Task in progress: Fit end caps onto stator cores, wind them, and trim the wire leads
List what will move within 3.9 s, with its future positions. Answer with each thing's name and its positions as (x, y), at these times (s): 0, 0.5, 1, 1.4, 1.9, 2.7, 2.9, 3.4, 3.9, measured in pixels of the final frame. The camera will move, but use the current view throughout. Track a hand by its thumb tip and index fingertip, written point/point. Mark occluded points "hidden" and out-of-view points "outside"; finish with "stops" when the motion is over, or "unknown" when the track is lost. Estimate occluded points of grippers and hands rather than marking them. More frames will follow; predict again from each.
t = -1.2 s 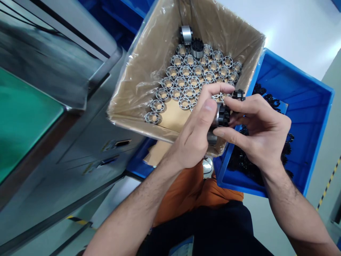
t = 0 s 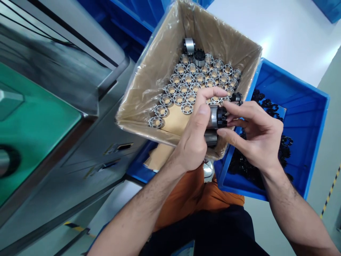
silver cylindrical stator core: (213, 117) (212, 118) (202, 113) (205, 105) (214, 116) (202, 123) (192, 124) (176, 96) (176, 96)
silver cylindrical stator core: (211, 139) (212, 139) (202, 133) (203, 127) (209, 137) (209, 116) (210, 116) (215, 114) (219, 119)
black plastic end cap: (222, 117) (224, 119) (210, 108) hidden hidden (196, 123) (191, 117) (179, 100) (179, 100)
black plastic end cap: (235, 99) (238, 100) (249, 101) (234, 118) (224, 117) hidden hidden hidden hidden
left hand: (212, 103)/(229, 98) (218, 114)/(232, 101) (183, 94)/(222, 103) (203, 85)/(217, 85) (212, 97)/(230, 105) (214, 128)/(209, 107) (211, 107)/(206, 107) (228, 93)/(225, 110) (231, 92)/(225, 124)
right hand: (214, 135)/(220, 107) (214, 136)/(224, 111) (233, 121)/(247, 90) (220, 132)/(232, 109) (217, 133)/(224, 116) (246, 118)/(247, 108) (243, 164)/(237, 153) (245, 160)/(239, 159) (248, 143)/(252, 127)

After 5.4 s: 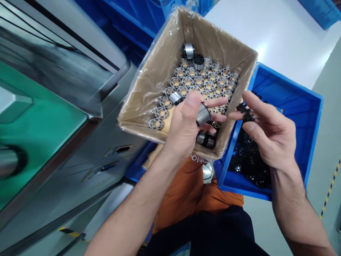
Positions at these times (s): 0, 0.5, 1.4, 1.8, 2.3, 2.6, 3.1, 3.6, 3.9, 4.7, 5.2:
silver cylindrical stator core: (202, 114) (212, 116) (201, 124) (208, 117) (208, 117) (208, 117) hidden hidden hidden hidden hidden
silver cylindrical stator core: hidden hidden hidden hidden (185, 108) (217, 95) (211, 121) (203, 118) (213, 116) (215, 122) (210, 119)
silver cylindrical stator core: hidden hidden hidden hidden (184, 123) (214, 112) (213, 143) hidden hidden (212, 139) (214, 138)
black plastic end cap: (245, 112) (236, 123) (196, 128) hidden hidden hidden hidden hidden hidden hidden hidden
black plastic end cap: hidden hidden hidden hidden hidden (260, 124) (249, 131) (228, 123) (220, 116) (222, 123) (215, 116)
black plastic end cap: hidden hidden hidden hidden hidden hidden (249, 116) (237, 115) (235, 117) (243, 116) (248, 115)
left hand: (202, 79)/(211, 109) (228, 101)/(225, 115) (210, 128)/(204, 119) unknown
right hand: (240, 125)/(238, 96) (221, 136)/(234, 112) (241, 127)/(246, 106) (238, 140)/(241, 129) (241, 138)/(239, 130) (250, 128)/(250, 120) (234, 120)/(242, 117) (229, 133)/(234, 99) (222, 131)/(235, 105) (215, 134)/(220, 111) (230, 131)/(248, 103)

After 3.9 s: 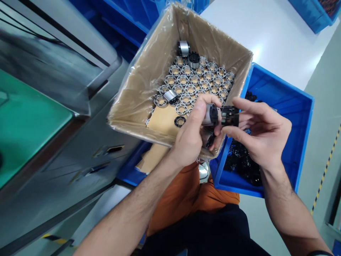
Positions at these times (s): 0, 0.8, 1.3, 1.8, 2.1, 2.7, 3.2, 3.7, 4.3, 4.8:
silver cylindrical stator core: (208, 114) (210, 121) (203, 117) (213, 114) (217, 119) (200, 115) (177, 115) (156, 115) stops
silver cylindrical stator core: hidden (207, 139) (209, 138) (210, 136) (211, 136) hidden hidden (204, 115) (210, 115) (212, 118)
black plastic end cap: (214, 114) (218, 121) (209, 115) (202, 115) (198, 115) (192, 115) (175, 116) (161, 117) stops
black plastic end cap: (230, 116) (237, 115) (242, 114) (230, 121) (225, 120) (210, 116) hidden hidden hidden hidden
black plastic end cap: hidden hidden hidden hidden hidden hidden hidden (240, 139) (240, 134) (218, 118)
left hand: (209, 95)/(220, 111) (211, 96)/(225, 115) (200, 88)/(217, 110) (220, 96)/(224, 107) (218, 98)/(226, 112) (218, 121)/(212, 112) (220, 115)/(212, 106) (211, 107)/(207, 101) (217, 86)/(220, 117) (208, 97)/(226, 104)
right hand: (217, 130)/(229, 104) (210, 133)/(215, 110) (225, 130)/(243, 102) (228, 116)/(231, 110) (225, 115)/(225, 112) (235, 109)/(229, 100) (241, 140)/(236, 137) (237, 142)/(235, 138) (238, 134)/(234, 132) (210, 132)/(222, 136)

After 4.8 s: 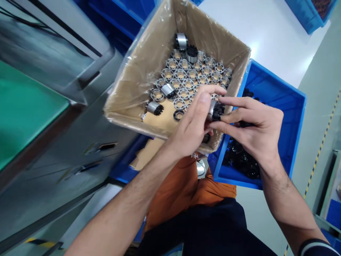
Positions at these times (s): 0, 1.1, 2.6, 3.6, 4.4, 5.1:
silver cylindrical stator core: (213, 110) (216, 115) (212, 108) (185, 117) (176, 126) (176, 126)
silver cylindrical stator core: hidden hidden hidden hidden (219, 99) (219, 110)
silver cylindrical stator core: hidden hidden hidden hidden (214, 110) (216, 130)
black plastic end cap: (218, 111) hidden (201, 109) hidden hidden hidden
black plastic end cap: hidden hidden hidden hidden (264, 99) (232, 114)
left hand: (210, 88)/(225, 98) (224, 93)/(221, 111) (227, 103)/(224, 100) (186, 122)/(189, 114) (213, 108)/(215, 103) (231, 105)/(228, 115)
right hand: (211, 124)/(222, 128) (238, 105)/(230, 94) (220, 115)/(222, 106) (231, 123)/(225, 119) (258, 101)/(256, 92) (234, 109)/(235, 105)

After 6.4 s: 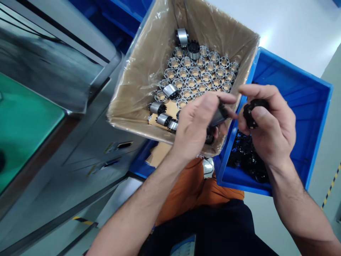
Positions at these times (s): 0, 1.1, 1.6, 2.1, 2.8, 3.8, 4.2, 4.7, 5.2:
silver cylindrical stator core: (210, 135) (215, 134) (214, 134) (214, 134) (190, 114) (206, 105) (216, 110) (220, 112) (215, 110)
black plastic end cap: hidden hidden hidden hidden hidden (244, 122) (238, 107) (227, 111) (229, 109)
black plastic end cap: hidden hidden hidden hidden hidden hidden (235, 99) (237, 108) (238, 114)
left hand: (217, 86)/(228, 103) (223, 95)/(234, 108) (220, 91)/(236, 104) (221, 95)/(236, 106) (223, 103)/(215, 94) (205, 81)/(220, 97) (215, 76)/(225, 109) (222, 93)/(231, 110) (225, 99)/(229, 110)

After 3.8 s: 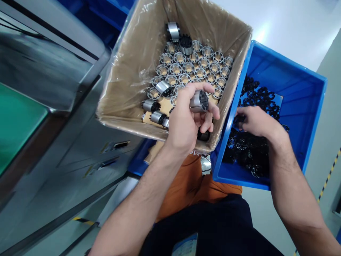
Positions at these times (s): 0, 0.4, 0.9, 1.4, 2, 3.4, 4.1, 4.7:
silver cylindrical stator core: (198, 101) (208, 105) (212, 107) (206, 106) (209, 109) (207, 111) (210, 111) (210, 112)
black plastic end cap: (240, 119) (230, 102) (219, 106) (221, 104) (217, 108) (215, 111) (218, 111) (218, 110)
black plastic end cap: hidden (227, 93) (229, 102) (229, 108) (228, 109) (222, 85) (226, 90) (227, 89)
left hand: (196, 76)/(212, 92) (204, 70)/(218, 104) (212, 87)/(223, 105) (214, 93)/(222, 105) (208, 97)/(218, 101) (193, 89)/(218, 86) (193, 93)/(225, 90) (193, 84)/(234, 80)
right hand: (242, 124)/(233, 117) (219, 110)/(229, 81) (214, 118)/(219, 85) (210, 129)/(223, 90) (208, 129)/(217, 93) (204, 134)/(219, 95) (208, 132)/(214, 98) (217, 124)/(228, 91)

